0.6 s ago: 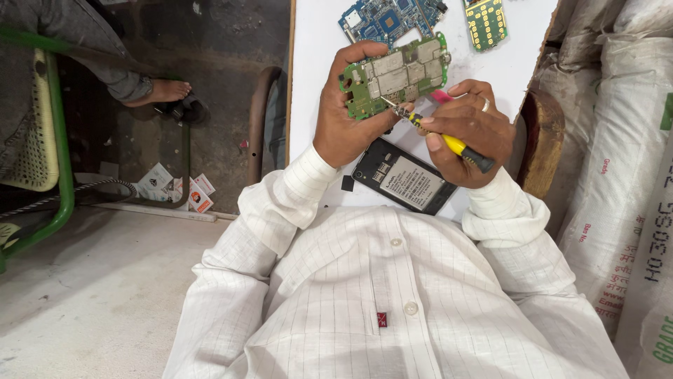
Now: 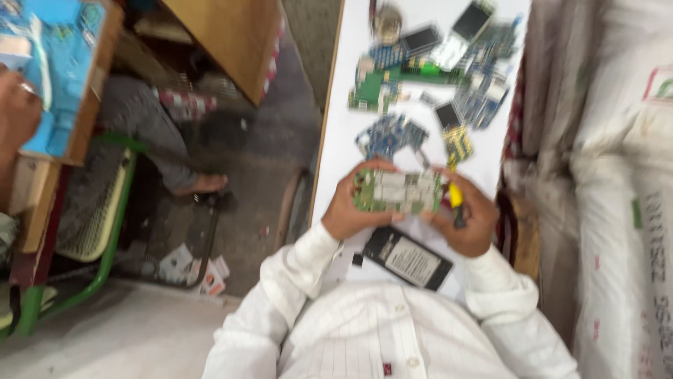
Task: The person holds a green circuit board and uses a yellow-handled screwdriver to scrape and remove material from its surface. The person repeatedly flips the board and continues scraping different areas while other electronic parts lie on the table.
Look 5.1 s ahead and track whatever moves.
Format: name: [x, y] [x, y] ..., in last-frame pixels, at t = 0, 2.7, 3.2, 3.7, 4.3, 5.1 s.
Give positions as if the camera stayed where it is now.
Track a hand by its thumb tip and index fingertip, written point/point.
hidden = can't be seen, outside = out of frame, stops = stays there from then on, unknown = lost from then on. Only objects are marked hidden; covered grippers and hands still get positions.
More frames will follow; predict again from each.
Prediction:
green circuit board with metal shields: [396, 192] [407, 172] [406, 174] [411, 175] [405, 179] [376, 179]
yellow-handled screwdriver: [454, 192] [448, 183] [447, 185] [453, 185] [448, 184] [429, 191]
right hand: [423, 213]/[445, 169] [416, 203]/[438, 171] [414, 203]/[436, 172] [419, 204]/[441, 173] [416, 206]/[435, 173] [415, 200]/[418, 186]

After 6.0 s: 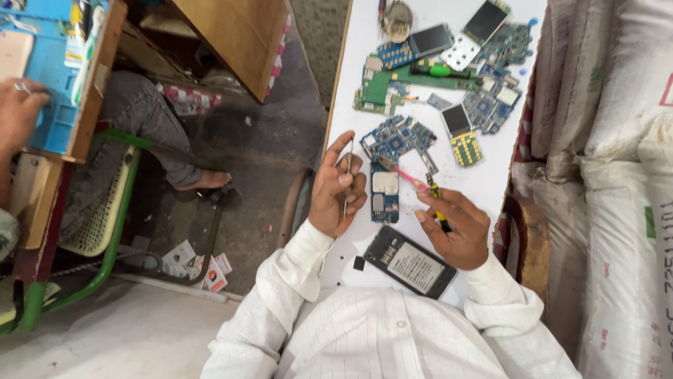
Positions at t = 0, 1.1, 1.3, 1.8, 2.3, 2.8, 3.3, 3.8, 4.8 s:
green circuit board with metal shields: [348, 179] [344, 185] [350, 188] [380, 184] [408, 195] [416, 211] [420, 218] [424, 219] [418, 217]
yellow-handled screwdriver: [435, 198] [434, 200] [437, 202] [422, 202] [449, 188] [458, 184] [462, 189] [449, 194] [444, 194]
left hand: [348, 178]/[350, 133] [346, 174]/[358, 140] [347, 175]/[361, 145] [392, 178]/[369, 143] [398, 194]/[385, 158] [403, 232]/[397, 191] [403, 235]/[394, 201] [402, 227]/[389, 215] [406, 241]/[395, 199]
right hand: [420, 211]/[422, 193] [418, 213]/[420, 195] [419, 214]/[422, 196] [400, 235]/[409, 201] [442, 201]/[441, 207] [453, 196]/[451, 203] [457, 204]/[455, 206] [462, 214]/[443, 213] [456, 203]/[442, 202]

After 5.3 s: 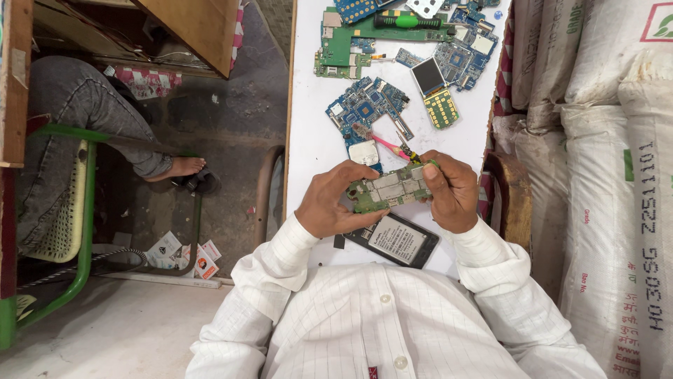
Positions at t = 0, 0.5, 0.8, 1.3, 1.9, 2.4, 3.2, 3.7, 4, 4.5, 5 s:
left hand: [384, 213]/[374, 173] [383, 217]/[381, 178] [379, 207]/[366, 167] [381, 212]/[364, 173] [381, 209]/[362, 171] [383, 211]/[361, 177] [382, 214]/[359, 180] [379, 203]/[355, 184] [379, 204]/[357, 184] [382, 212]/[362, 182] [383, 213]/[371, 179]
right hand: [430, 167]/[416, 169] [429, 174]/[417, 177] [433, 171]/[418, 167] [433, 171]/[421, 166] [434, 173]/[420, 167] [434, 178]/[419, 183] [433, 178]/[417, 175] [430, 192]/[417, 185] [431, 189]/[416, 185] [432, 179]/[416, 182] [431, 178]/[422, 188]

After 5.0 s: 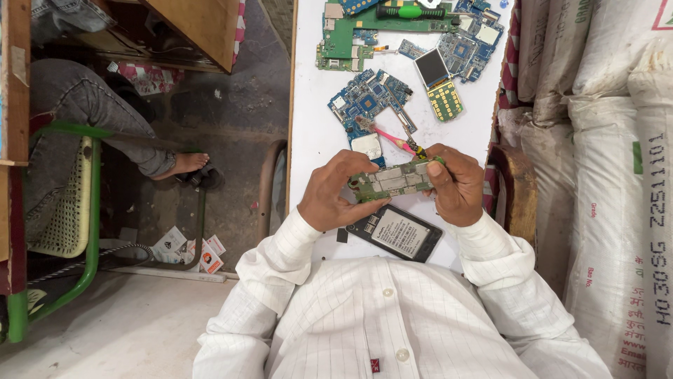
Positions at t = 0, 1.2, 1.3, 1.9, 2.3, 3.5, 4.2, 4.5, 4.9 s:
green circuit board with metal shields: [394, 181] [391, 188] [390, 188] [387, 168] [380, 166] [398, 173] [399, 181] stops
left hand: [384, 201]/[373, 166] [385, 207]/[378, 173] [383, 207]/[377, 173] [368, 184]/[356, 135] [359, 173]/[348, 123] [376, 195]/[360, 153] [382, 216]/[365, 166] stops
right hand: [432, 164]/[423, 176] [428, 172]/[413, 168] [427, 172]/[413, 169] [422, 169]/[420, 171] [395, 179]/[402, 168] [429, 158]/[423, 169] stops

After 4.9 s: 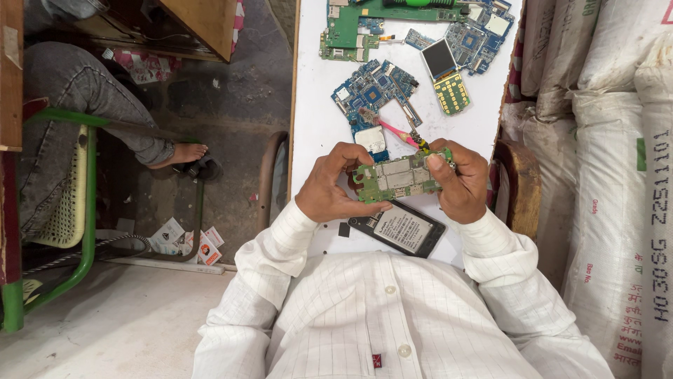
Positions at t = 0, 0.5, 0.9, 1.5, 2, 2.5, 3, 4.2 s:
green circuit board with metal shields: [403, 177] [403, 178] [402, 178] [397, 183] [397, 183] [396, 184] [392, 184] [419, 146]
yellow-handled screwdriver: [424, 145] [423, 147] [422, 147] [418, 154] [417, 154] [416, 155] [417, 157] [451, 123]
left hand: [386, 210]/[367, 163] [386, 208]/[368, 163] [385, 208]/[368, 163] [385, 211]/[374, 164] [384, 209]/[373, 167] [383, 209]/[374, 170] [385, 213]/[386, 168] [527, 318]/[503, 293]
right hand: [434, 159]/[428, 165] [433, 160]/[427, 166] [432, 161]/[425, 164] [424, 167]/[421, 165] [424, 168]/[419, 158] [424, 169]/[416, 162] [420, 167]/[414, 166] [475, 139]/[444, 142]

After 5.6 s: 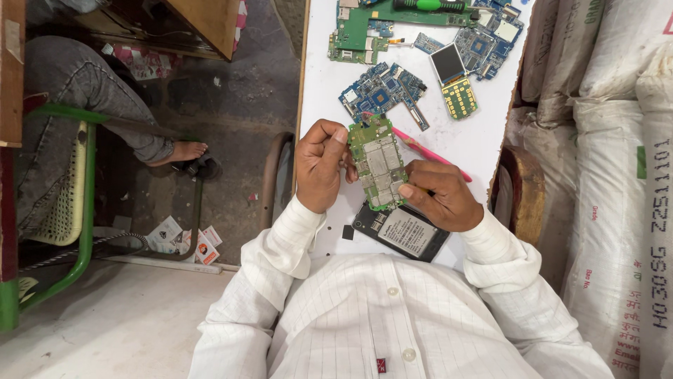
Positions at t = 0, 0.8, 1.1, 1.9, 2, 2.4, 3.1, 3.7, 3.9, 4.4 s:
green circuit board with metal shields: [377, 163] [392, 147] [391, 147] [398, 144] [397, 144] [394, 146] [389, 145] [389, 149] [399, 147] [398, 147]
left hand: [342, 132]/[348, 142] [355, 143]/[367, 126] [357, 144]/[370, 134] [367, 156]/[374, 133] [367, 155]/[374, 133] [367, 155]/[372, 139] [370, 154]/[367, 126] [371, 157]/[370, 132] [370, 158]/[375, 134] [364, 153]/[368, 142]
right hand: [402, 190]/[420, 197] [425, 165]/[418, 183] [422, 167]/[416, 184] [432, 160]/[410, 159] [432, 159]/[410, 158] [430, 162]/[410, 165] [412, 171]/[419, 181] [415, 170]/[420, 180] [432, 163]/[424, 177] [433, 162]/[425, 179]

